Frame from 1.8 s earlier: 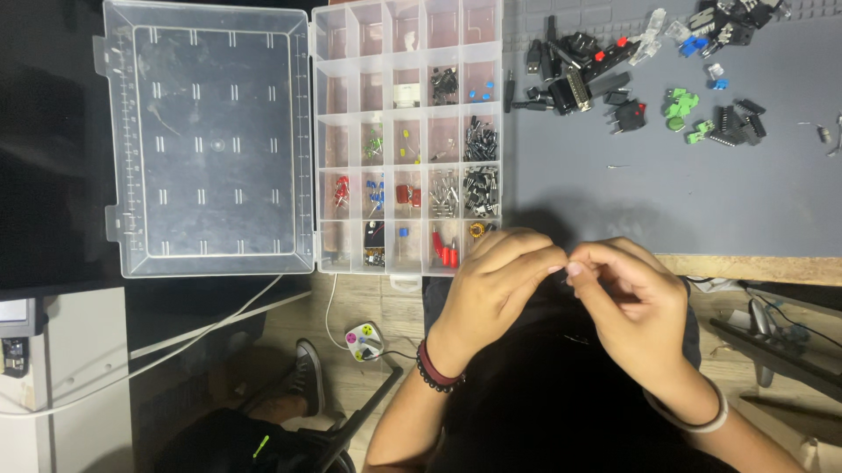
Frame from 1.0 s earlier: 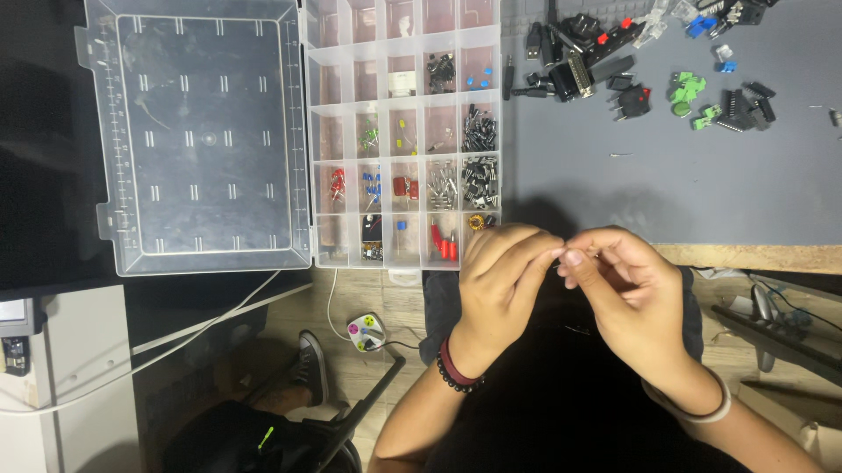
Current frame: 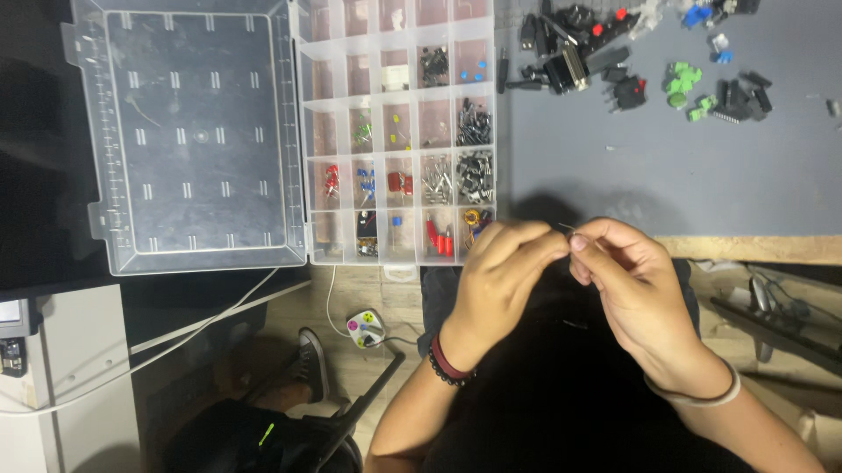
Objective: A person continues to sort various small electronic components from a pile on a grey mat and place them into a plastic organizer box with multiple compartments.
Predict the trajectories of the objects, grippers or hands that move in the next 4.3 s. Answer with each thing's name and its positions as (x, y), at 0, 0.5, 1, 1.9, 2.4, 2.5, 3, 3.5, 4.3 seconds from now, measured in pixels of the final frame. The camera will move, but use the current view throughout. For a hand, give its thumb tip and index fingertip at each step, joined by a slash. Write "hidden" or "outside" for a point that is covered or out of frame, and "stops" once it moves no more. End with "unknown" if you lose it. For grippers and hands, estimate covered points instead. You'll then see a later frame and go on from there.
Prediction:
small clear LED with wire legs: (570, 233) (574, 242) (547, 260) (544, 241) (539, 249) stops
left hand: (555, 251)/(562, 239) (532, 252)/(536, 250) (548, 273)/(544, 243) (529, 264)/(521, 251) (528, 257)/(521, 247) (523, 254)/(521, 247) (517, 251)/(517, 247) (520, 250)/(520, 246) (520, 255)/(526, 231)
right hand: (574, 240)/(567, 249) (592, 236)/(583, 240) (552, 257)/(545, 267) (555, 248)/(543, 252) (557, 252)/(553, 256) (557, 255)/(552, 252) (559, 244)/(546, 239) (555, 248)/(549, 240) (554, 249)/(548, 245)

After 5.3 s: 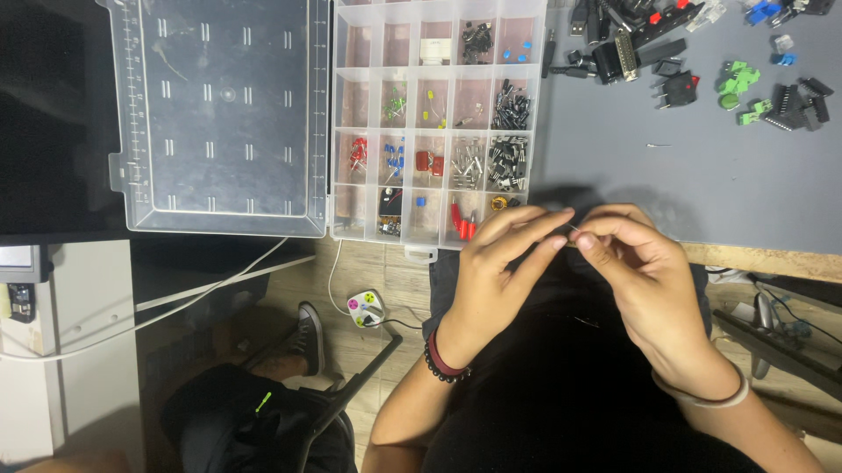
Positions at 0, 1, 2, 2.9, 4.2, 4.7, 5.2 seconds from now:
small clear LED with wire legs: (657, 146) (657, 146) (627, 190) (619, 208) (641, 232) stops
left hand: (558, 240)/(566, 213) (466, 103)/(464, 116) (609, 211)/(610, 179) (603, 207)/(603, 205) (618, 229)/(626, 224) (616, 240)/(629, 229) (618, 235)/(624, 224)
right hand: (580, 239)/(574, 235) (678, 202)/(673, 204) (643, 190)/(640, 190) (618, 222)/(641, 200) (634, 226)/(640, 226) (639, 226)/(644, 226) (630, 232)/(638, 229)

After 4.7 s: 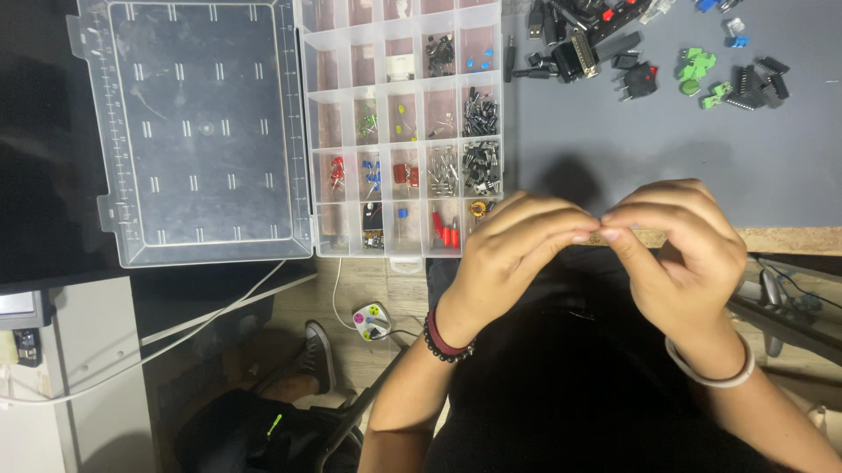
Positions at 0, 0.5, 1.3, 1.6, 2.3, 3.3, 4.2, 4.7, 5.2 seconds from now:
small clear LED with wire legs: (599, 227) (593, 226) (547, 187) hidden hidden hidden hidden hidden hidden
left hand: (579, 237)/(591, 224) (579, 231)/(585, 220) (526, 198)/(531, 198) (428, 110)/(434, 115) (485, 130)/(484, 116) (588, 212)/(598, 208) (592, 221)/(610, 223) (586, 212)/(595, 219) (588, 232)/(588, 225)
right hand: (603, 220)/(609, 219) (594, 226)/(602, 223) (630, 207)/(640, 216) (803, 172)/(806, 176) outside (615, 205)/(614, 208) (616, 225)/(607, 211) (610, 222)/(600, 227) (607, 220)/(597, 232)

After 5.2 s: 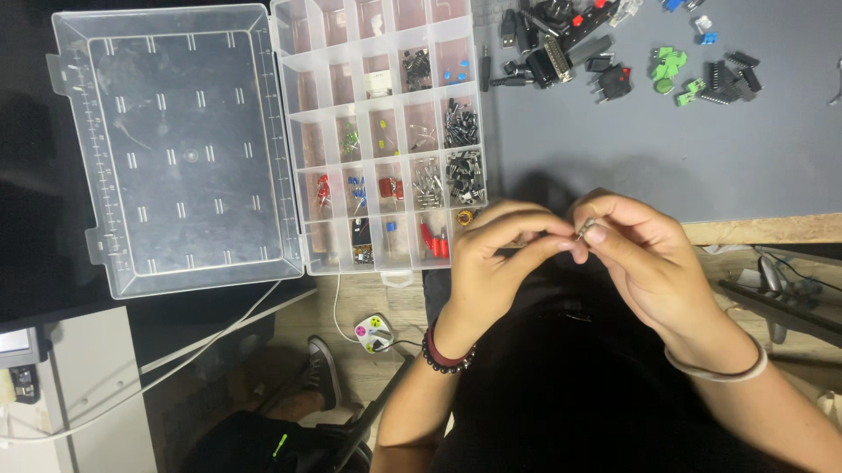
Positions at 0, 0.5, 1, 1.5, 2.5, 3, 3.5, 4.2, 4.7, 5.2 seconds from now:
small clear LED with wire legs: hidden hidden hidden hidden hidden hidden hidden (837, 94) outside (787, 118)
left hand: (569, 239)/(568, 232) (569, 240)/(567, 239) (560, 246)/(564, 247) (567, 250)/(562, 246) (434, 163)/(433, 157) (408, 132)/(415, 123) (437, 157)/(442, 147) (475, 184)/(481, 174) (485, 194)/(491, 183) (509, 201)/(517, 193)
right hand: (587, 226)/(579, 237) (587, 235)/(578, 238) (589, 244)/(574, 249) (582, 246)/(574, 253) (619, 213)/(621, 215) (648, 217)/(650, 215) (815, 151)/(830, 150) outside/(837, 101) outside (802, 118)/(814, 122)

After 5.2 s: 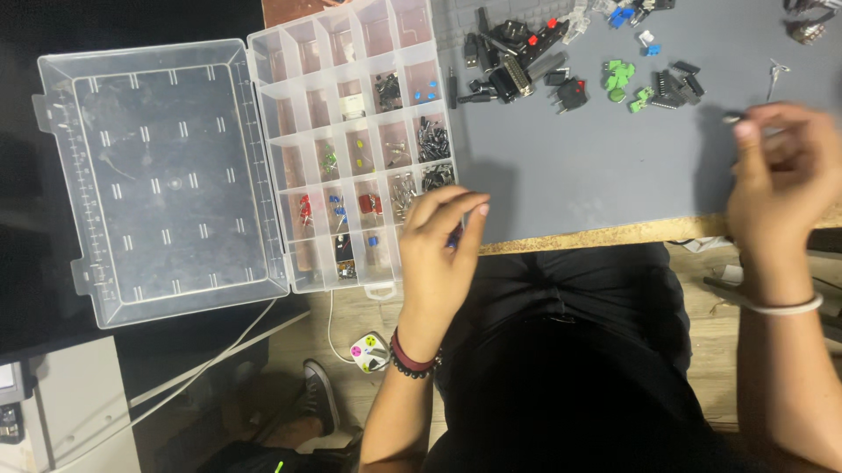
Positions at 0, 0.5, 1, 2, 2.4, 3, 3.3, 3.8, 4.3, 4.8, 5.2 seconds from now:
small clear LED with wire legs: (733, 118) (550, 178) (527, 183) (528, 195) (551, 210) (548, 216) (541, 221) (532, 232) (513, 234) (496, 240) (498, 226)
left hand: (479, 207)/(487, 200) (544, 186)/(542, 172) (518, 182)/(517, 179) (514, 199)/(517, 195) (532, 213)/(540, 207) (533, 225)/(540, 209) (528, 226)/(531, 213) (520, 236)/(525, 228) (495, 240)/(503, 229) (481, 247)/(490, 234) (490, 242)/(486, 224)
right hand: (745, 118)/(757, 121) (562, 174)/(559, 161) (559, 175)/(555, 170) (572, 176)/(569, 168) (550, 209)/(553, 207) (556, 217)/(554, 217) (547, 228)/(547, 219) (543, 229)/(539, 224) (521, 235)/(518, 231) (510, 240)/(501, 233) (509, 221)/(509, 221)

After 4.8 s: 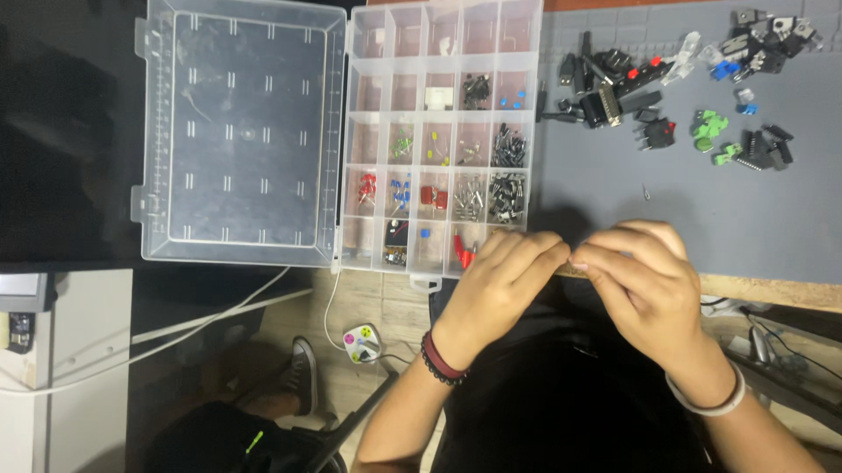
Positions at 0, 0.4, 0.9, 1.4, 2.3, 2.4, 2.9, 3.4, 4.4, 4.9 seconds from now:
small clear LED with wire legs: (571, 258) (577, 245) (573, 254) (577, 236) hidden hidden hidden hidden hidden hidden
small clear LED with short legs: (646, 192) (646, 192) (646, 192) (646, 192) (646, 192) (646, 192) (646, 192) (627, 232) (611, 261) (619, 269)
left hand: (555, 261)/(567, 251) (568, 258)/(569, 240) (555, 261)/(568, 246) (571, 235)/(571, 228) (465, 146)/(461, 142) (468, 149)/(459, 141) (486, 174)/(481, 165) (574, 240)/(573, 212) (601, 262)/(603, 258) (611, 275)/(614, 271)
right hand: (584, 261)/(577, 252) (588, 242)/(586, 242) (587, 252)/(580, 248) (585, 236)/(588, 233) (712, 217)/(719, 217) (706, 224)/(714, 222) (633, 209)/(658, 193) (629, 229)/(628, 233) (612, 266)/(614, 258) (622, 265)/(620, 267)

